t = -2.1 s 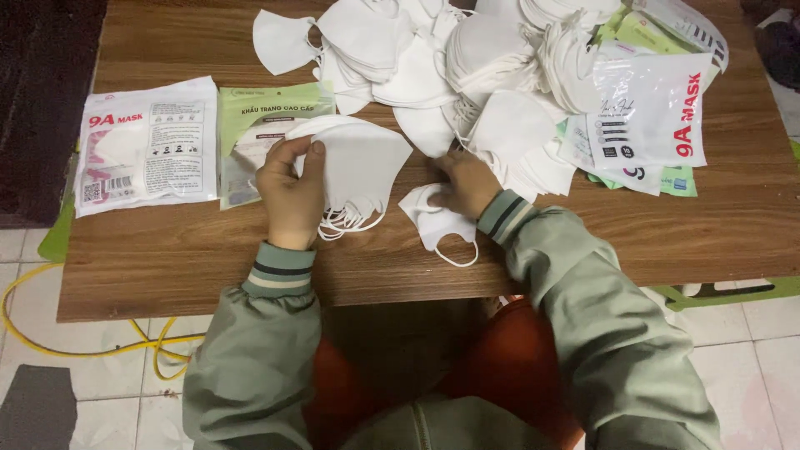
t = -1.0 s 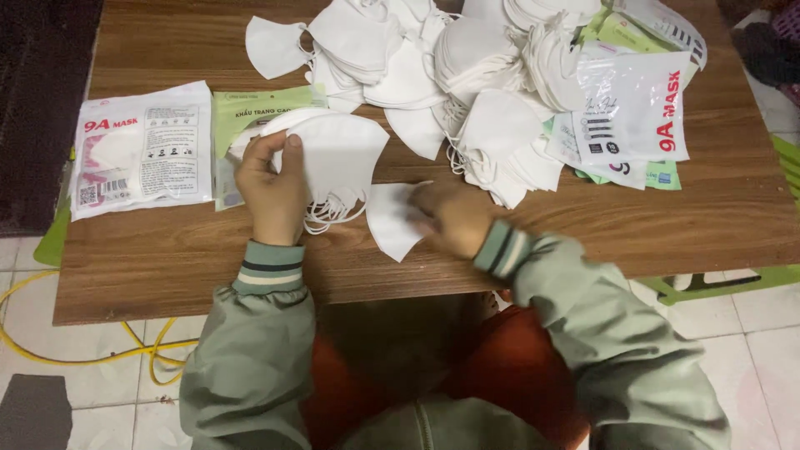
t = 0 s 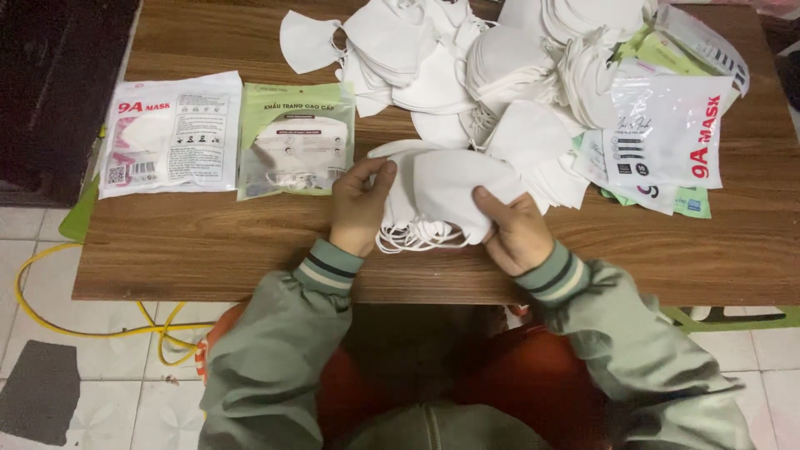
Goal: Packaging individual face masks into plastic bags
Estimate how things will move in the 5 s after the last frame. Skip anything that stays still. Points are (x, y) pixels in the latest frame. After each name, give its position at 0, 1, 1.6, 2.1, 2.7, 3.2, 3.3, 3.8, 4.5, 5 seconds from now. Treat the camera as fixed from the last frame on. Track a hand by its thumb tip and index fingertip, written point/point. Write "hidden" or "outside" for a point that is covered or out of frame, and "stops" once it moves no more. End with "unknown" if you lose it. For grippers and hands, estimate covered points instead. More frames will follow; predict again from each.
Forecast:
thick stack of white masks: (406, 198) (431, 201) (424, 218) (431, 195) (433, 190) (433, 195) (431, 201) (429, 208) (370, 141) (408, 175)
left hand: (392, 165)/(394, 162) (413, 182)/(401, 151) (409, 189)/(413, 184) (400, 171)/(414, 166) (402, 168)/(406, 150) (412, 178)/(401, 153) (424, 182)/(412, 153) (452, 244)/(411, 147) (349, 138)/(357, 131) (385, 160)/(394, 147)
right hand: (470, 185)/(470, 161) (441, 190)/(456, 155) (454, 228)/(442, 182) (423, 226)/(435, 188) (427, 209)/(443, 156) (430, 214)/(438, 155) (431, 211)/(439, 156) (437, 218)/(431, 160) (463, 157)/(452, 143) (450, 159)/(438, 144)

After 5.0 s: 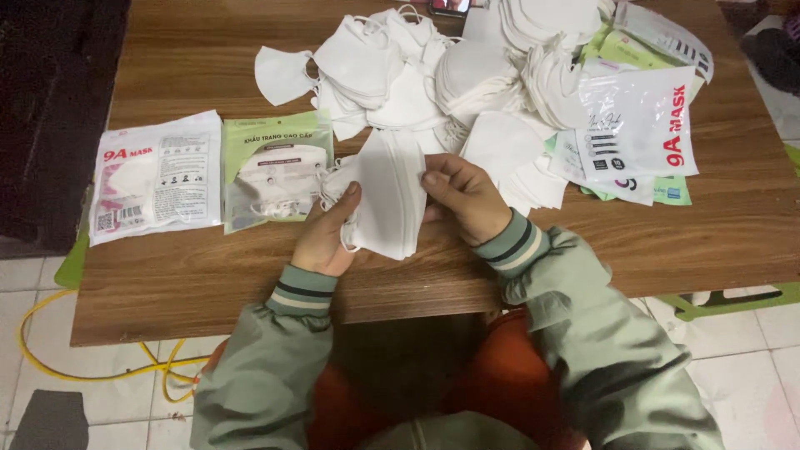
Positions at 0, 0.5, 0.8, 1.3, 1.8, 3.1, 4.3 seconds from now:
thick stack of white masks: (385, 195) (389, 196) (392, 198) (392, 199) (393, 201) (394, 204) (396, 210)
right hand: (423, 176)/(411, 163) (424, 191)/(424, 144) (429, 186)/(423, 170) (430, 187)/(434, 137) (427, 186)/(424, 147) (424, 193)/(413, 171) (423, 197)/(418, 166)

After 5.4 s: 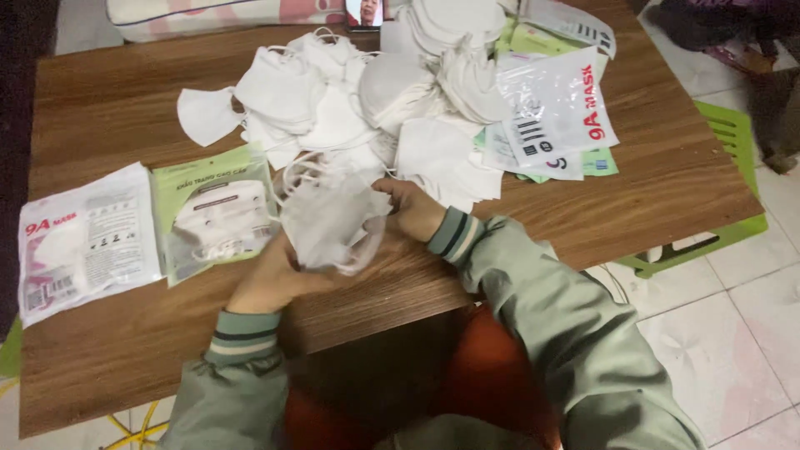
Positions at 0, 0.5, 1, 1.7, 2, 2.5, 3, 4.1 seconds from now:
thick stack of white masks: (332, 222) (365, 240) (129, 192) outside outside (316, 189) (351, 230) (318, 279)
clear bag with red 9A MASK print: (556, 106) (556, 106) (551, 99) (424, 159) (247, 263) (234, 259) (252, 264) (269, 235)
left hand: (351, 280)/(337, 195) (341, 215)/(323, 189) (175, 207)/(178, 193) (42, 244)/(43, 227) (66, 238)/(68, 219) (328, 239)/(298, 216) (339, 262)/(307, 216) (324, 228)/(330, 239)
right hand: (363, 227)/(358, 202) (381, 246)/(369, 209) (528, 173)/(530, 132) (424, 131)/(426, 140) (248, 218)/(247, 218) (343, 175)/(361, 146) (374, 215)/(369, 204) (312, 269)/(300, 195)

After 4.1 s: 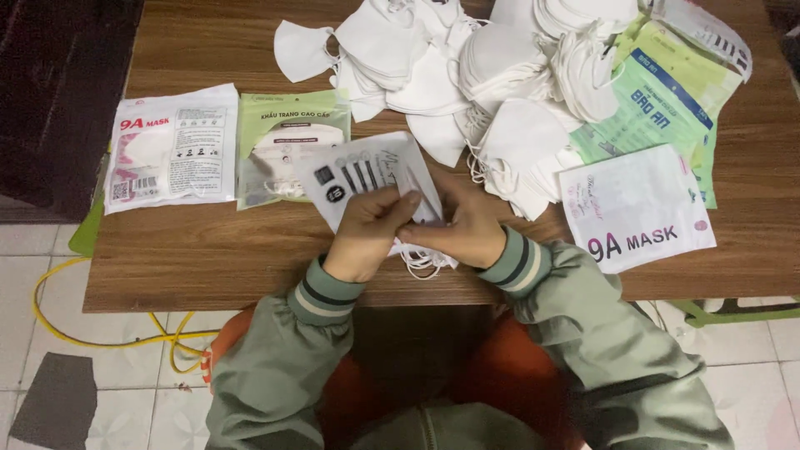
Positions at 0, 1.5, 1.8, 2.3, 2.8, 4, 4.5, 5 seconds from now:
thick stack of white masks: (425, 250) (425, 250) (446, 232) (500, 227) (433, 232) hidden hidden hidden
clear bag with red 9A MASK print: (369, 188) (343, 136) (333, 135) (392, 154) (397, 181) (442, 207) (419, 191) (391, 166)
left hand: (415, 195)/(418, 207) (307, 180)/(307, 146) (289, 171)/(291, 141) (365, 196)/(360, 162) (397, 209)/(395, 181) (435, 204)/(364, 125) (400, 181)/(393, 172) (361, 161)/(352, 152)
right hand: (398, 232)/(404, 155) (442, 187)/(449, 156) (432, 231)/(453, 173) (466, 223)/(464, 176) (438, 222)/(426, 195) (471, 198)/(471, 202) (498, 131)/(498, 108) (458, 173)/(465, 163)

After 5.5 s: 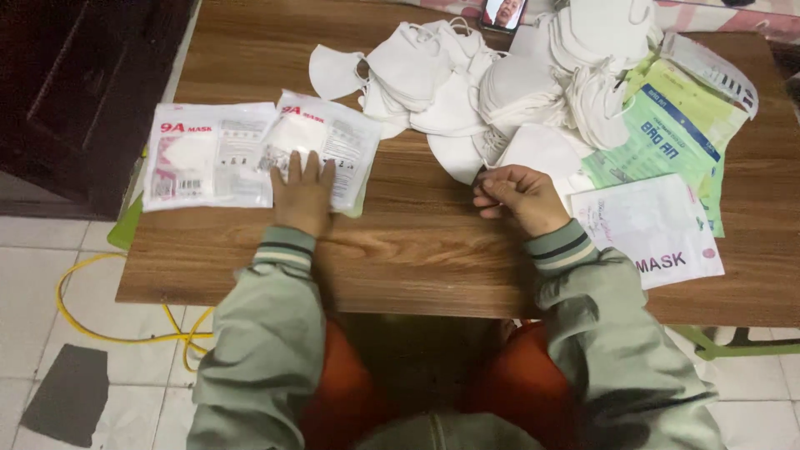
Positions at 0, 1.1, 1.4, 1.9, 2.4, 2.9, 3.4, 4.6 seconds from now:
clear bag with red 9A MASK print: (320, 150) (317, 132) stops
single white folded mask: (538, 153) (544, 167) (492, 187) (443, 224) (464, 207) (393, 187) (383, 182) (413, 194)
single white folded mask: hidden hidden hidden hidden (453, 186) (449, 202) (449, 210) hidden
left hand: (328, 209)/(333, 160) (372, 206)/(331, 122) (421, 206)/(419, 174) (425, 206)/(427, 202) (438, 204)/(411, 176) (361, 167)/(374, 164) (361, 169)/(369, 163) (394, 186)/(395, 174)
right hand: (485, 181)/(483, 178) (543, 161)/(571, 126) (505, 180)/(505, 165) (461, 217)/(460, 192) (488, 194)/(492, 186) (453, 194)/(461, 166) (457, 193)/(458, 181) (554, 136)/(550, 130)

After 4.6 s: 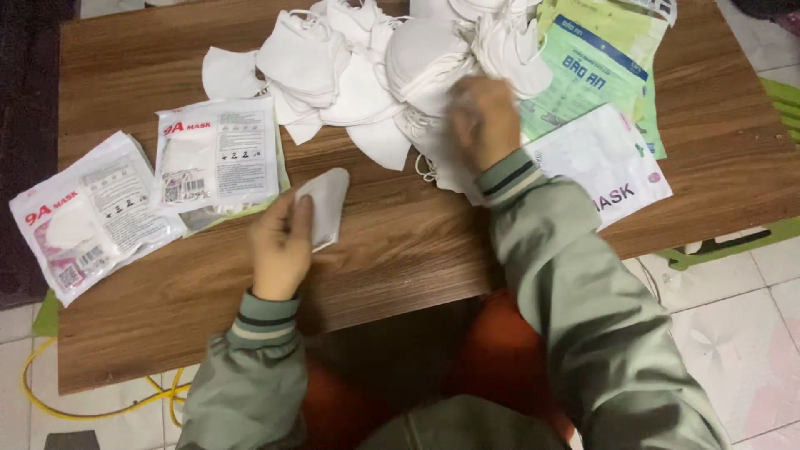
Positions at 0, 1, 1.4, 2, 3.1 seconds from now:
single white folded mask: (322, 207) (318, 194) (302, 190) (306, 192) (310, 195)
small bunch of white masks: (456, 169) (500, 160) (425, 186) (428, 192) (406, 198)
left hand: (306, 201)/(306, 187) (287, 192)/(288, 176) (268, 187)/(270, 173) (270, 189)/(272, 176) (274, 187)/(277, 175)
right hand: (462, 102)/(454, 98) (519, 96)/(506, 108) (435, 170)/(432, 140) (438, 185)/(443, 155) (431, 152)/(426, 138)

